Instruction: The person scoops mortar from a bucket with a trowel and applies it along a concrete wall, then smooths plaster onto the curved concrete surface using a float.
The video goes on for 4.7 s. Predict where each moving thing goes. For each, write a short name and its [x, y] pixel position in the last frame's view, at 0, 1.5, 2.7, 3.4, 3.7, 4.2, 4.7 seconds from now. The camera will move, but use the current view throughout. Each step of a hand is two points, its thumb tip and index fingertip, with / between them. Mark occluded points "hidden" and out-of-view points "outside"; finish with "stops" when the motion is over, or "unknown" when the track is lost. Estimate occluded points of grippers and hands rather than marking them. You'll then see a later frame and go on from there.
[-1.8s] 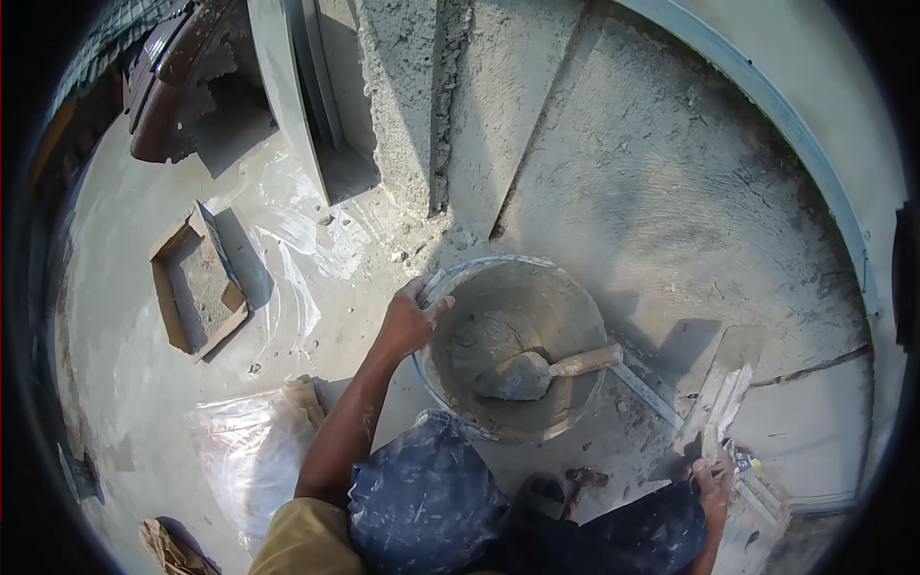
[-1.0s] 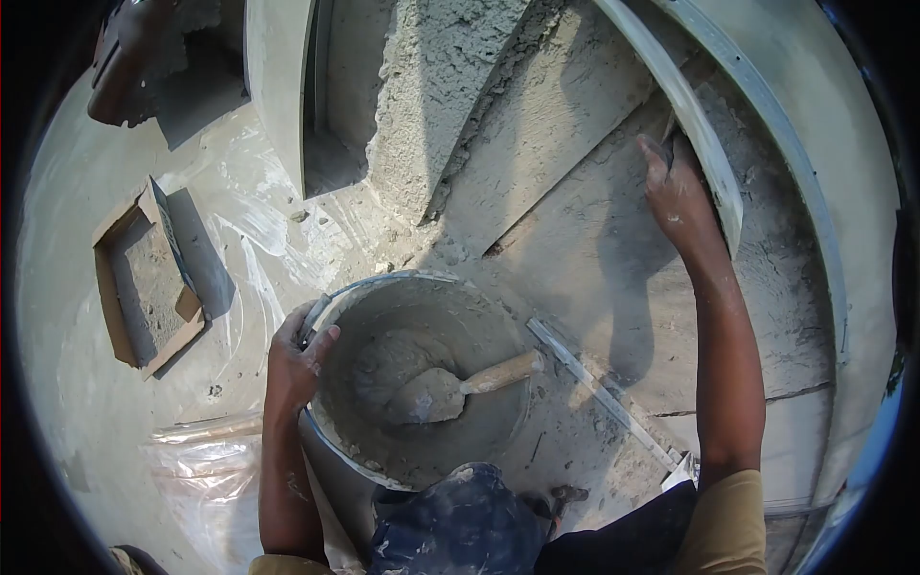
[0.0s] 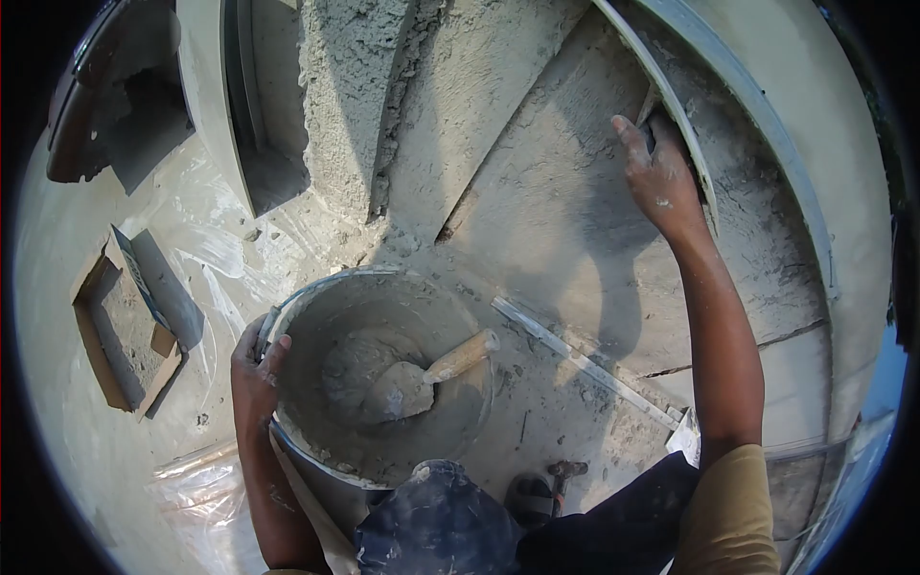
long rectangular steel plastering float: [670, 98] [781, 276] [725, 364] [495, 304] [455, 283] [563, 336] [620, 397]
left hand: [287, 335]/[275, 316] [296, 341]/[286, 323] [279, 335]/[269, 317] [284, 332]/[279, 313] [280, 336]/[266, 319] [312, 320]/[300, 303] [350, 326]/[331, 307]
right hand: [615, 118]/[639, 117] [754, 301]/[754, 291] [708, 400]/[717, 382] [546, 327]/[538, 307] [496, 300]/[486, 282] [578, 347]/[575, 332] [642, 425]/[635, 402]

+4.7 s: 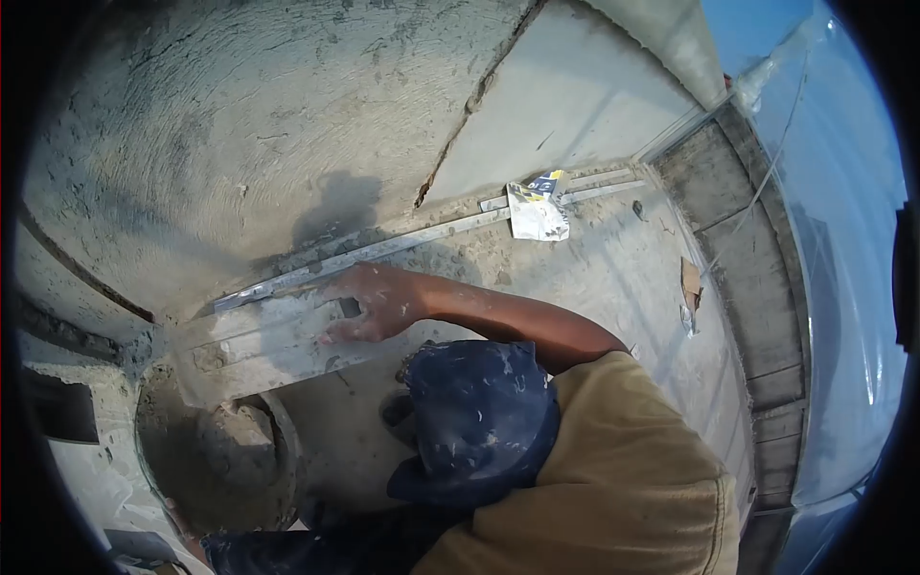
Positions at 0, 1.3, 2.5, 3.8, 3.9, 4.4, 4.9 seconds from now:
long rectangular steel plastering float: [273, 342] [172, 354] hidden [768, 564] [760, 554] [778, 562] hidden
left hand: [140, 475]/[137, 467] [244, 529]/[222, 505] unknown
right hand: [328, 341]/[315, 313] [207, 313]/[217, 310] unknown

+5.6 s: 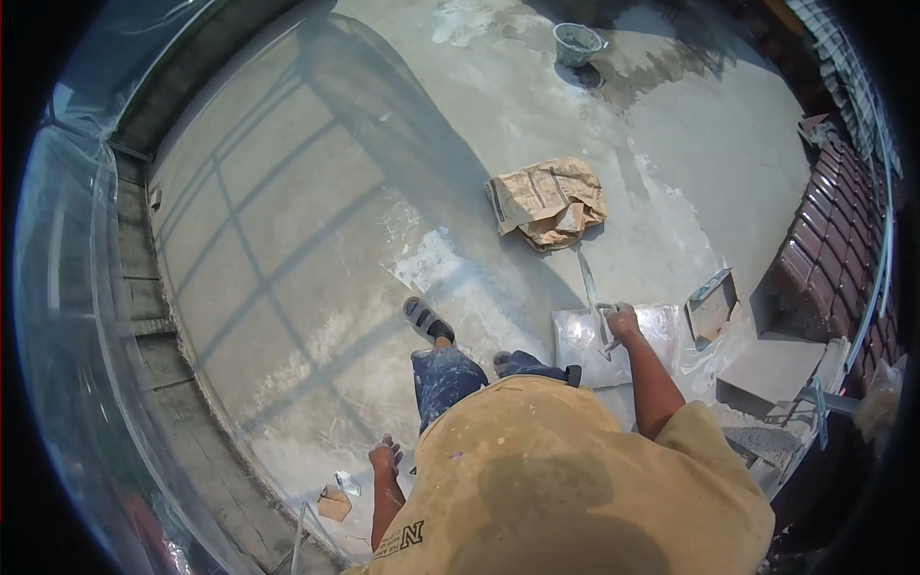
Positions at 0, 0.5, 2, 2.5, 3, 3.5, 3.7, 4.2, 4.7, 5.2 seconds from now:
long rectangular steel plastering float: [592, 299] [540, 315] [563, 66] [576, 39] [579, 68] [554, 13] [488, 12] [339, 39] [243, 166] [285, 247]
left hand: [389, 436]/[389, 436] [319, 242]/[321, 247] [408, 6]/[405, 12] outside outside [415, 38]/[416, 45] [361, 77]/[363, 81] [445, 126]/[445, 132] [438, 140]/[444, 145] [466, 288]/[465, 287]
right hand: [605, 314]/[608, 313] [541, 343]/[542, 345] [565, 61]/[572, 73] [579, 36]/[584, 41] [586, 63]/[591, 69] [554, 6]/[558, 14] outside/[484, 5] [341, 40]/[343, 44] [244, 158]/[248, 157] [282, 239]/[280, 232]

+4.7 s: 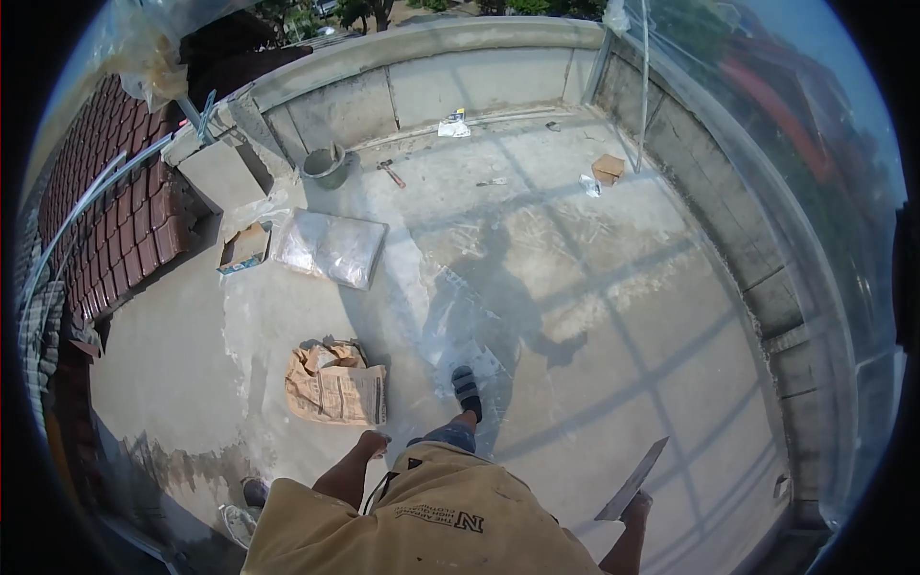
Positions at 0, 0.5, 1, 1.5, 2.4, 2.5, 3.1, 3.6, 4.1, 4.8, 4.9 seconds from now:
long rectangular steel plastering float: [632, 482] [587, 380] [566, 197] [534, 171] [553, 65] [556, 64] [566, 67] [570, 57] stops
left hand: [392, 449]/[389, 443] [400, 283]/[402, 287] [385, 222]/[382, 225] [384, 134]/[384, 139] [471, 38]/[469, 42] [489, 32]/[488, 35] [569, 21]/[567, 22] [566, 23]/[570, 20] [560, 25]/[571, 23] stops
right hand: [630, 491]/[624, 492] [589, 389]/[589, 396] [575, 201]/[572, 206] [539, 173]/[536, 175] [551, 64]/[549, 68] [556, 63]/[553, 65] [561, 66]/[564, 67] [572, 59]/[565, 58] stops

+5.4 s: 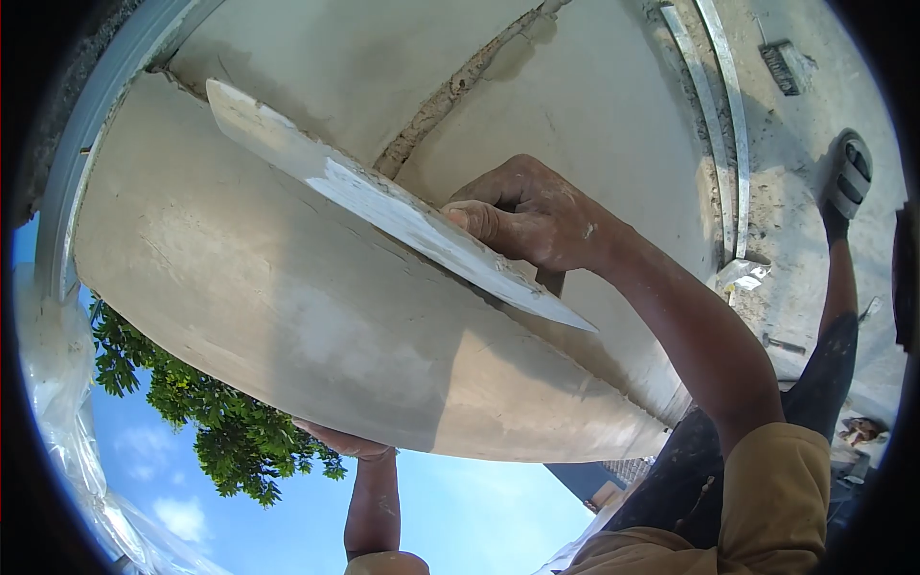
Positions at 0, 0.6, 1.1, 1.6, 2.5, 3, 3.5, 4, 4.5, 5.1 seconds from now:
long rectangular steel plastering float: [395, 211] [442, 238] [346, 176] [359, 151] [341, 165] [283, 130] [273, 115] [288, 128] [501, 254] [454, 258]
right hand: [436, 223]/[466, 250] [461, 235]/[500, 270] [356, 163]/[396, 199] [366, 141]/[417, 195] [334, 137]/[391, 178] [264, 102]/[331, 144] [250, 89]/[329, 149] [271, 91]/[350, 156] [544, 259]/[520, 261] [478, 258]/[525, 284]

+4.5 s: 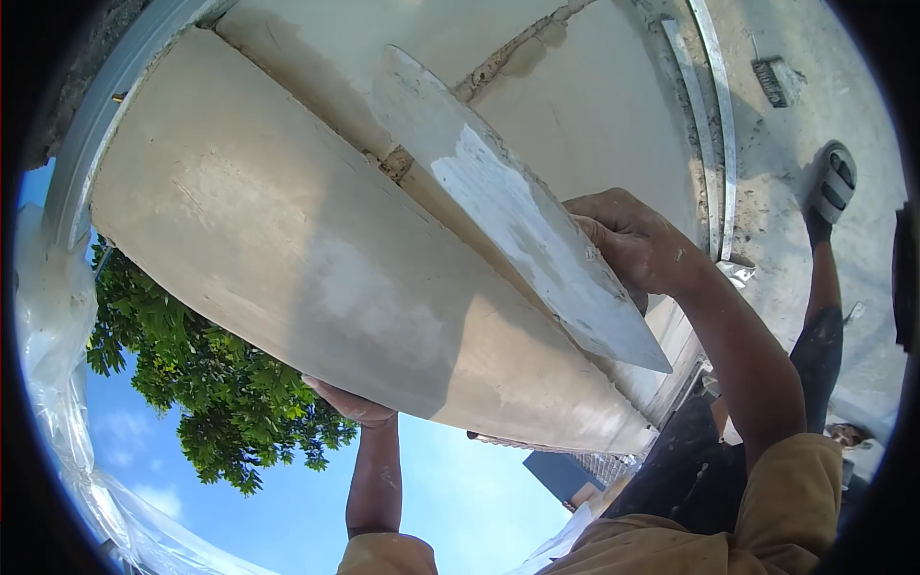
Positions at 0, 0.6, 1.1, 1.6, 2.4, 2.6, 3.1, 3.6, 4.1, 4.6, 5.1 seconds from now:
long rectangular steel plastering float: [517, 216] [473, 221] [502, 181] [542, 279] [514, 239] [550, 265] [555, 312] [533, 287] [647, 320] [612, 353] [607, 350]
left hand: [398, 371]/[304, 369] [383, 377]/[301, 365] [387, 383]/[302, 363] [335, 374]/[304, 346] [372, 377]/[306, 358] [360, 373]/[302, 353] [370, 377]/[308, 357] [330, 372]/[303, 355] [329, 417]/[316, 347] [506, 460]/[469, 410] [507, 457]/[475, 415]
right hand: [558, 215]/[531, 227] [497, 219]/[532, 250] [477, 143]/[482, 159] [570, 289]/[586, 313] [509, 215]/[532, 242] [565, 267]/[577, 282] [578, 320]/[595, 335] [554, 297]/[561, 306] [653, 325]/[651, 299] [627, 368]/[620, 340] [624, 358]/[613, 341]

